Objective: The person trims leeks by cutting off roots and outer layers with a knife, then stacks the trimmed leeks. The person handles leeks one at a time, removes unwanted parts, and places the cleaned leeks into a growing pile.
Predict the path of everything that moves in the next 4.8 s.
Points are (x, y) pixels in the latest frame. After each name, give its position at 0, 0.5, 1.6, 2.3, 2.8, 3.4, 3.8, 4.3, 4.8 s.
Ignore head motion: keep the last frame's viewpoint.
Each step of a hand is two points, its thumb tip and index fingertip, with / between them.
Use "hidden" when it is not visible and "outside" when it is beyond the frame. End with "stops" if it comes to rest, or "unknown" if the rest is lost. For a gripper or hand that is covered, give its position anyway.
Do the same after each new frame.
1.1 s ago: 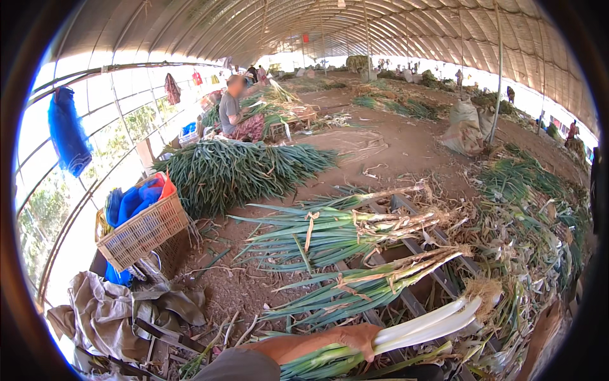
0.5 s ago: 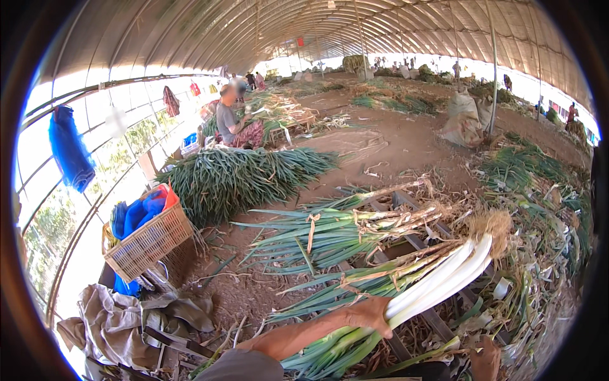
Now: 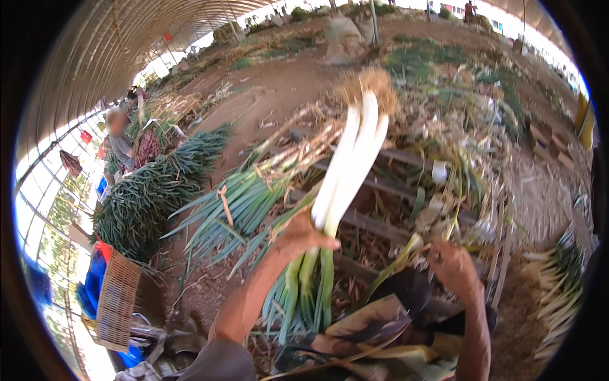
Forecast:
bunch of peeled leeks: (325, 214) (304, 179) (288, 177) (316, 185) (306, 144) (295, 70) (280, 28) (319, 57) (405, 69)
left hand: (337, 247)/(332, 211) (316, 192)/(315, 174) (306, 186)/(300, 167) (336, 197)/(325, 178) (325, 122)/(317, 120) (307, 32)/(294, 30) outside (329, 7)/(314, 6) (435, 52)/(414, 16)
right hand: (432, 259)/(433, 243) (392, 273)/(396, 250) (320, 248)/(335, 236) (350, 234)/(352, 236) (337, 260)/(331, 247) (329, 303)/(330, 304) (315, 288)/(309, 278) (358, 199)/(363, 184) (434, 233)/(449, 197)

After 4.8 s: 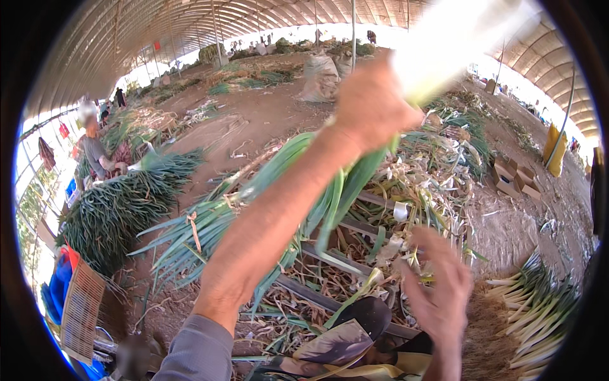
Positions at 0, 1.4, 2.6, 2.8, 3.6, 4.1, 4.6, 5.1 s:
bunch of peeled leeks: (385, 124) (425, 291) (425, 304) (424, 308) (436, 296) (441, 300) (446, 298) (447, 295)
left hand: (414, 111)/(401, 78) (412, 310)/(416, 290) (422, 292)/(418, 287) (416, 287)/(412, 287) (398, 220)/(394, 215) (399, 184)/(400, 187) (380, 255)/(377, 241) (403, 270)/(400, 247)
right hand: (399, 263)/(413, 233) outside/(457, 343) (432, 380)/(459, 342) (431, 380)/(459, 343) (434, 380)/(453, 358) outside/(452, 365) outside/(453, 359) (436, 380)/(451, 358)

